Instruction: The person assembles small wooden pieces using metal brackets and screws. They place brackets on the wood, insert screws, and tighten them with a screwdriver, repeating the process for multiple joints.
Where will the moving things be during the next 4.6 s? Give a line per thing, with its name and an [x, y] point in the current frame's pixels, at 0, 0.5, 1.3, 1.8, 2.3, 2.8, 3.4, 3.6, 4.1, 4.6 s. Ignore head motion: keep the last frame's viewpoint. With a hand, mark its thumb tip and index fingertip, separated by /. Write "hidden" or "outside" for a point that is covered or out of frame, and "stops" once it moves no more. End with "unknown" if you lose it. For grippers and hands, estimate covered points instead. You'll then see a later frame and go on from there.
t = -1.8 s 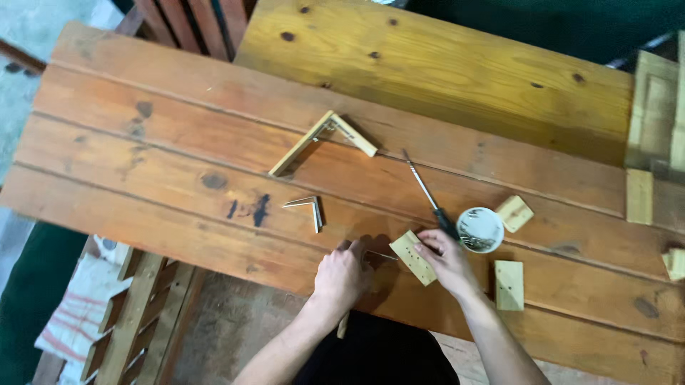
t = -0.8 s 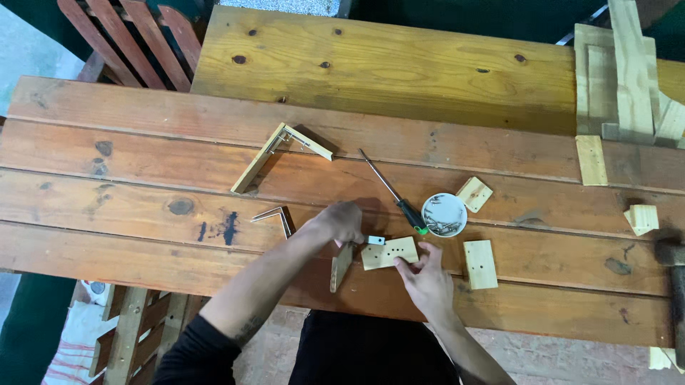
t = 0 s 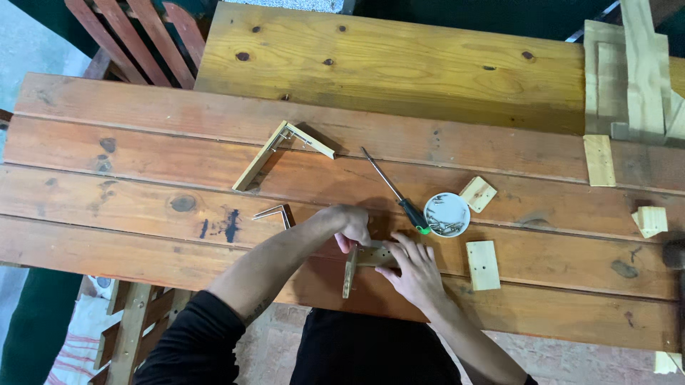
wooden piece with attached metal bracket: [350, 271] [355, 265] [358, 261] [359, 262] [365, 236] [376, 222] [372, 225] [369, 225] stops
left hand: [369, 246]/[359, 245] [356, 229]/[350, 232] [362, 270]/[366, 233] [354, 266]/[368, 231] [347, 249]/[341, 220] [371, 261]/[373, 246] [372, 268]/[386, 253] [378, 265]/[389, 253] stops
right hand: [377, 268]/[387, 241] [375, 265]/[378, 249] [380, 267]/[384, 246] [382, 266]/[388, 247] [371, 271]/[386, 257] [377, 274]/[380, 256] [389, 274]/[388, 260] [408, 266]/[407, 261] [456, 223]/[454, 215] [447, 225]/[448, 223]

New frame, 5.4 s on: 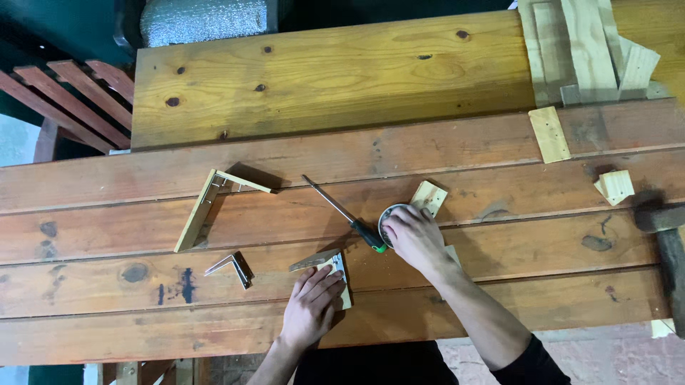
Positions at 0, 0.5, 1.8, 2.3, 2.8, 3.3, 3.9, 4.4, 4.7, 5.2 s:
screwdriver with black and green handle: [347, 216] [347, 216] [347, 216] [347, 214] [409, 276] [370, 288] [366, 286] [362, 292] [343, 306] [332, 307]
small metal screw: hidden [350, 270] [333, 284] [335, 284] [337, 284] [339, 284] [339, 284] [338, 283] [337, 284] hidden
left hand: [333, 296]/[345, 284] [327, 295]/[330, 278] [334, 284]/[333, 280] stops
right hand: [386, 228]/[389, 226] [357, 279]/[351, 271] [335, 287]/[332, 287] [362, 243]/[373, 235] [431, 287]/[438, 260] [374, 300]/[369, 276] [357, 311]/[378, 273] [349, 320]/[365, 282] [357, 325]/[340, 295] [351, 326]/[322, 317]

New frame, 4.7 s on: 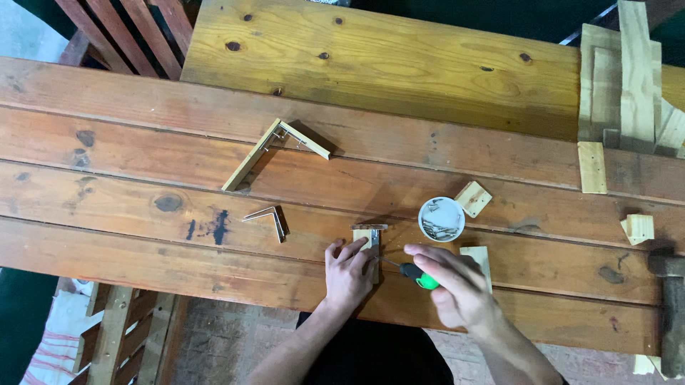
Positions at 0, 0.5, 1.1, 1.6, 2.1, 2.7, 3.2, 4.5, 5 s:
right hand: [431, 287]/[420, 255] [427, 285]/[408, 270] [404, 284]/[411, 265] [393, 300]/[403, 278] [397, 287]/[411, 269] [399, 292]/[421, 273] [408, 295]/[402, 283] [416, 287]/[406, 266] [398, 288]/[409, 270]

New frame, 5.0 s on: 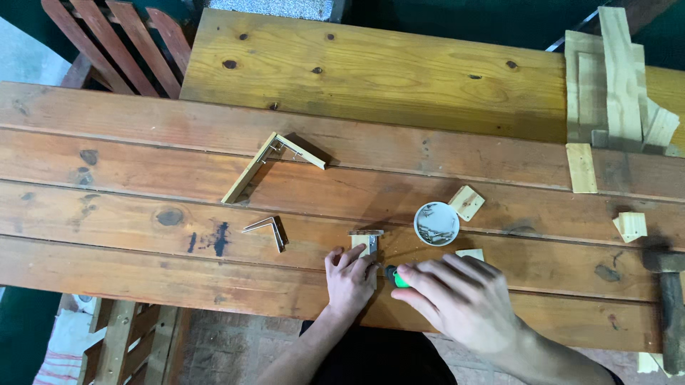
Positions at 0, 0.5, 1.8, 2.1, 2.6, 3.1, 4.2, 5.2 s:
screwdriver with black and green handle: [392, 274] [397, 275] [394, 273] [400, 268] [402, 266] [404, 266] [392, 243] [392, 243]
small white bowl of screws: [437, 224] [437, 224] [437, 224] [437, 224] [437, 224] [437, 224] [437, 224] [426, 234]
left hand: [373, 260]/[371, 259] [375, 261]/[374, 257] [375, 261]/[374, 259] [376, 260]/[375, 258] [377, 260]/[374, 259] [377, 262]/[375, 258] [385, 266]/[388, 261] [385, 265]/[386, 259]
right hand: [392, 290]/[402, 272] [387, 283]/[427, 284] [405, 292]/[396, 277] [398, 287]/[407, 264] [395, 280]/[420, 262] [409, 294]/[420, 256] [411, 280]/[408, 271] [415, 247]/[419, 250]

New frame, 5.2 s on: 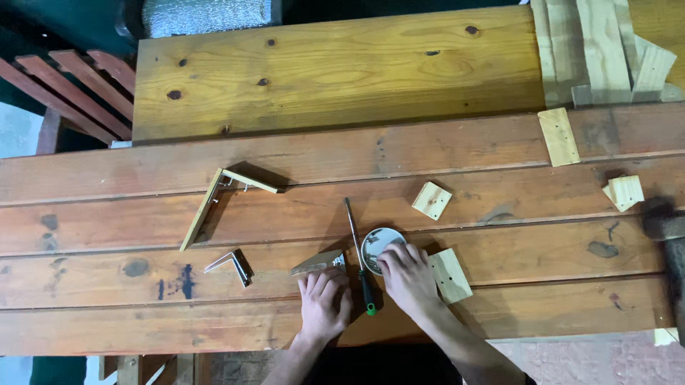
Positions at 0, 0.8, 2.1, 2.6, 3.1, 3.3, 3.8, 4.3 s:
wooden piece with attached metal bracket: [318, 261] [323, 260] [328, 259] stops
screwdriver with black and green handle: [360, 258] [360, 258] [360, 258] [416, 288] [361, 288] [358, 287] [354, 286] [339, 294]
small white bowl of screws: [383, 250] [359, 260] stops
left hand: [347, 288]/[348, 282] [316, 287]/[320, 284] [336, 265]/[333, 279] [336, 266]/[334, 272] stops
right hand: [380, 261]/[384, 264] [339, 272]/[338, 272] [356, 317]/[380, 296] [441, 295]/[436, 263] [395, 311]/[392, 295] [392, 309]/[390, 293] [385, 306]/[384, 289] [354, 317]/[352, 310]

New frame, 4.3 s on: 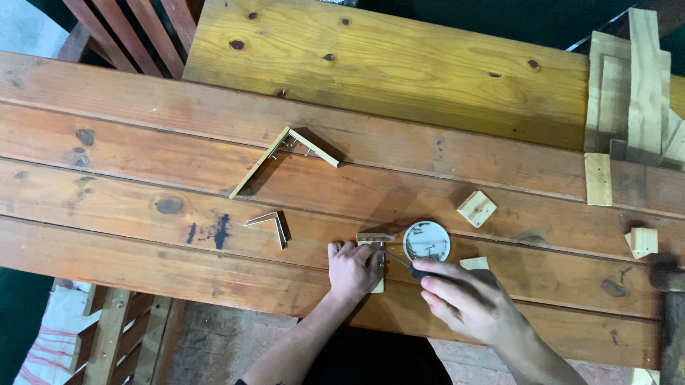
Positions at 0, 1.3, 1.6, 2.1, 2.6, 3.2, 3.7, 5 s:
right hand: [426, 293]/[427, 285] [403, 287]/[410, 273] [402, 287]/[417, 266] [414, 287]/[428, 263] [424, 287]/[437, 265] [426, 281]/[424, 259] [404, 287]/[418, 266] [409, 283]/[414, 264]

